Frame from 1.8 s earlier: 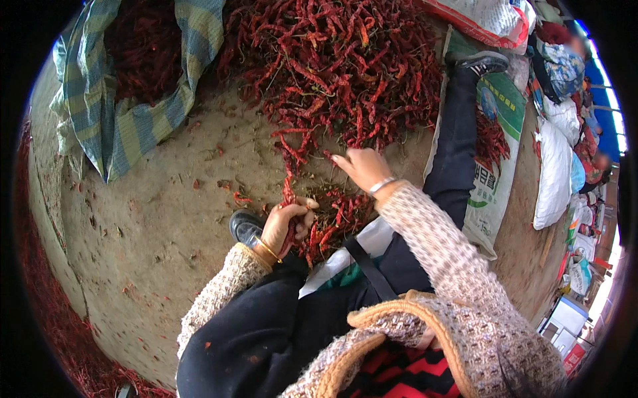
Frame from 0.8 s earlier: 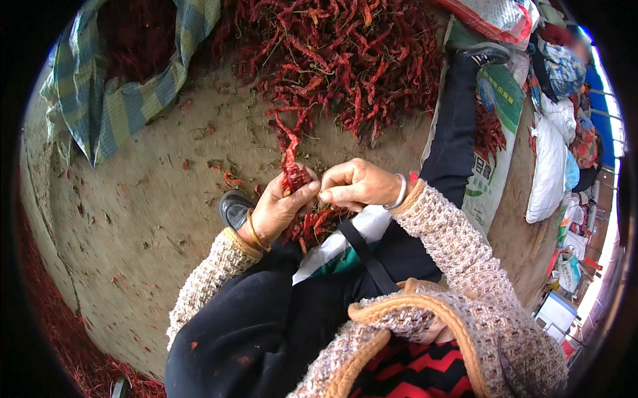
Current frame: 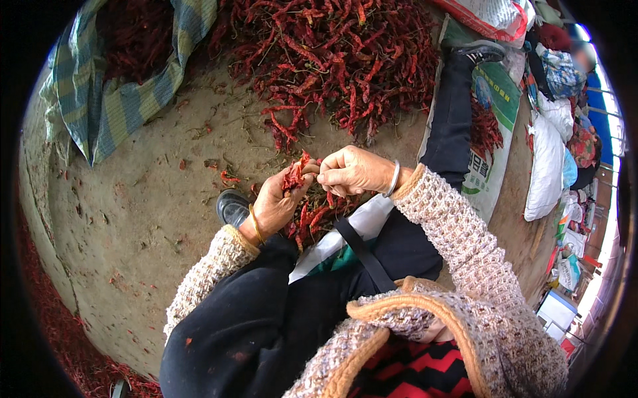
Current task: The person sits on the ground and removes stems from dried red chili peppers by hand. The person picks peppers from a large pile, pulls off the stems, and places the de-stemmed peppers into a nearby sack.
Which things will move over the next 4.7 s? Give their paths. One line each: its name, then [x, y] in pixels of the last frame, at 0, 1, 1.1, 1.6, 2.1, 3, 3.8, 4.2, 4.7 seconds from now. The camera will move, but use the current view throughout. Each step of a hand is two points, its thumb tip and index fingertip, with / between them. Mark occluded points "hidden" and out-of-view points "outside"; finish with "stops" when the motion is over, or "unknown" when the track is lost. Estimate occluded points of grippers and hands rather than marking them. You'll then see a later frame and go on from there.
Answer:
bunch of dried red chilies: [293, 177] [282, 188] [281, 181] [279, 182] [285, 182] [288, 183] [287, 185] [291, 187] [307, 203]
left hand: [312, 178]/[318, 170] [294, 169]/[299, 179] [297, 172]/[298, 180] [295, 180]/[301, 186] [302, 180]/[309, 184] [310, 187]/[316, 188] [304, 185]/[309, 196] [310, 193]/[314, 195] [326, 215]/[326, 216]
right hand: [320, 178]/[328, 189] [351, 171]/[353, 165] [345, 187]/[338, 180] [337, 189]/[333, 201] [333, 187]/[324, 203] [336, 175]/[344, 186] [328, 175]/[314, 169] [317, 186]/[309, 174] [332, 168]/[333, 161]

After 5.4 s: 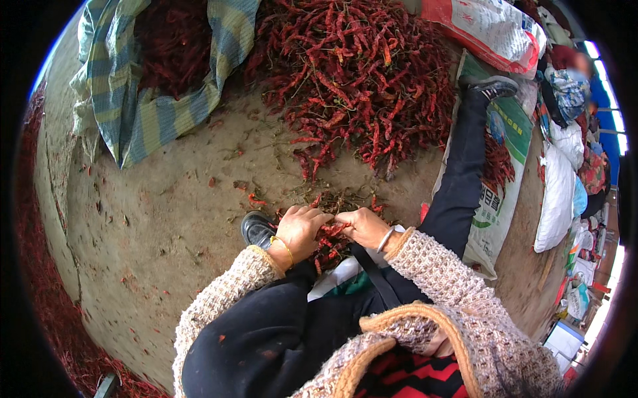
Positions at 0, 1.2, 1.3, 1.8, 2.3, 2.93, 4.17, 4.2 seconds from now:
bunch of dried red chilies: [325, 231] [300, 210] [312, 219] [284, 209] [302, 212] [303, 213] [298, 210] [296, 211]
dark red dried chili: hidden hidden hidden [314, 175] [305, 208] hidden hidden hidden
left hand: [318, 234]/[329, 217] [319, 214]/[316, 211] [328, 224]/[324, 217] [305, 206]/[303, 209] [319, 214]/[321, 214] [317, 217]/[316, 219] [315, 211]/[315, 209] [314, 212]/[314, 211]
right hand: [339, 226]/[339, 224] [326, 219]/[325, 217] [330, 209]/[333, 208] [313, 194]/[322, 193] [326, 222]/[328, 221] [333, 155]/[337, 152] [331, 160]/[346, 167] [330, 166]/[343, 173]

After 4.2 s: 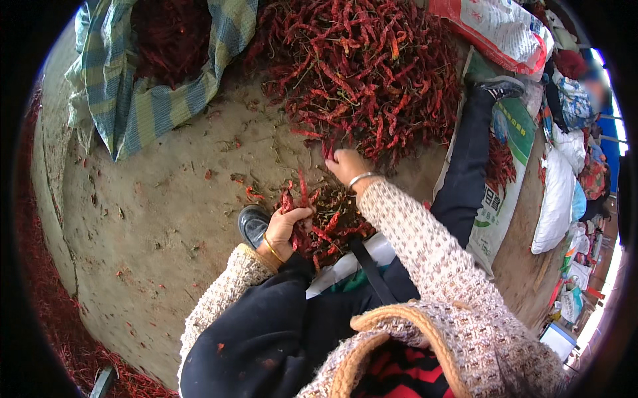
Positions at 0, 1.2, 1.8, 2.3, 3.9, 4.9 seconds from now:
bunch of dried red chilies: [291, 207] [158, 32] hidden hidden hidden hidden
short dried red chili: hidden [322, 156] [321, 157] [327, 190] hidden hidden
dark shriveled chili: hidden hidden [305, 153] [305, 153] [319, 182] [332, 188]
left hand: [310, 208]/[310, 207] [183, 44]/[167, 44] [302, 187]/[308, 184] [321, 197]/[331, 186] [294, 196]/[304, 201] [321, 205]/[322, 211]
right hand: [327, 160]/[340, 167] [346, 240]/[352, 244] [319, 163]/[330, 163] [322, 201]/[327, 202] [325, 180]/[324, 186] [336, 181]/[332, 188]

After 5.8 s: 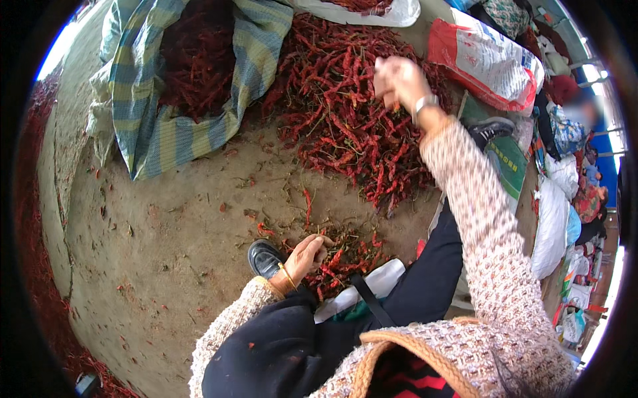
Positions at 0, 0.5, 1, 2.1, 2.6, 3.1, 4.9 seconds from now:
slender bright red chili: [307, 202] [307, 202] hidden [323, 294] hidden hidden hidden
small handful of dried red chilies: hidden hidden [294, 242] [332, 270] [310, 250] [291, 243] [302, 248]
left hand: [319, 238]/[332, 245] [328, 258]/[328, 258] [306, 237]/[310, 240] [343, 275]/[346, 284] [326, 253]/[331, 256] [303, 237]/[312, 236] [318, 249]/[319, 251]
right hand: [377, 64]/[379, 74] [328, 257]/[339, 262] [306, 199]/[315, 196] [265, 224]/[259, 216] [324, 170]/[329, 165] [336, 202]/[328, 206] [320, 275]/[323, 272]

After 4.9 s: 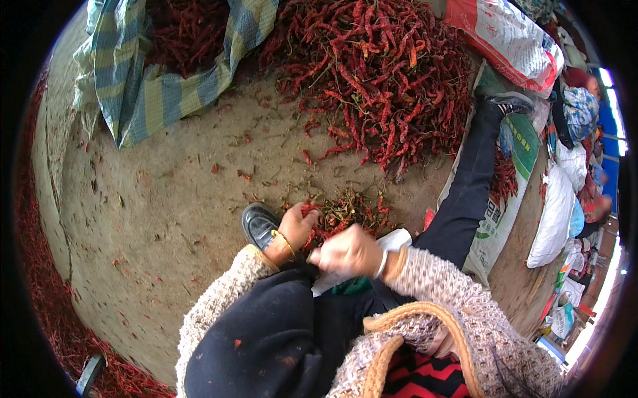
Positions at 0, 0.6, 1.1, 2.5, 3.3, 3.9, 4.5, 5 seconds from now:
small handful of dried red chilies: [307, 211] [322, 219] [305, 203] [306, 211] [310, 212] [300, 207] [317, 216] [312, 215]
curved dried red chili: [339, 150] [339, 150] hidden [332, 247] hidden hidden hidden hidden
long crimson dried chili: hidden hidden hidden hidden hidden [343, 172] [326, 177] [339, 221]
left hand: [325, 213]/[326, 215] [340, 222]/[342, 223] [314, 201]/[320, 204] [322, 205]/[326, 210] [325, 215]/[323, 214] [317, 201]/[324, 197] [334, 216]/[337, 217] [330, 213]/[329, 209]
right hand: [326, 245]/[330, 241] [340, 206]/[349, 225] [322, 167]/[336, 163] [333, 224]/[332, 219] [347, 150]/[355, 142] [339, 196]/[349, 205] [329, 200]/[343, 214] [345, 227]/[357, 239]

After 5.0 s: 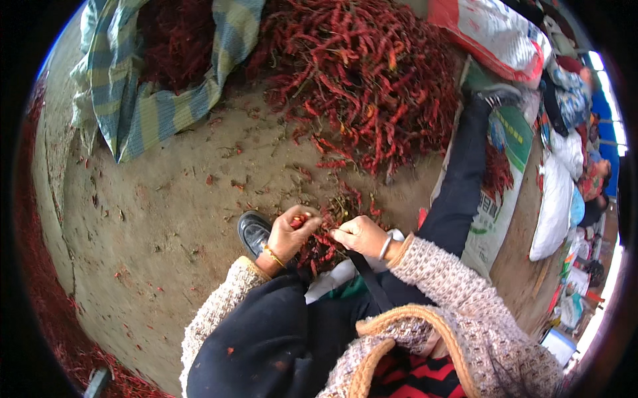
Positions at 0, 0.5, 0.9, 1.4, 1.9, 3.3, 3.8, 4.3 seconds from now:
small handful of dried red chilies: [299, 221] [320, 236] [326, 243] [318, 241] [342, 225] [357, 221] [359, 223] [351, 223]
long crimson dried chili: [325, 224] [294, 274] [311, 297] [323, 263] [368, 253] hidden hidden hidden
left hand: [315, 218]/[315, 214] [333, 244]/[332, 234] [339, 247]/[334, 237] [317, 227]/[323, 227] [356, 215]/[360, 212] [363, 218]/[361, 211] [365, 218]/[360, 209] [351, 219]/[350, 222]
right hand: [331, 229]/[345, 240] [366, 211]/[366, 235] [360, 234]/[350, 262] [349, 245]/[350, 242] [362, 220]/[366, 219] [370, 206]/[379, 210] [364, 203]/[374, 209] [365, 216]/[380, 226]

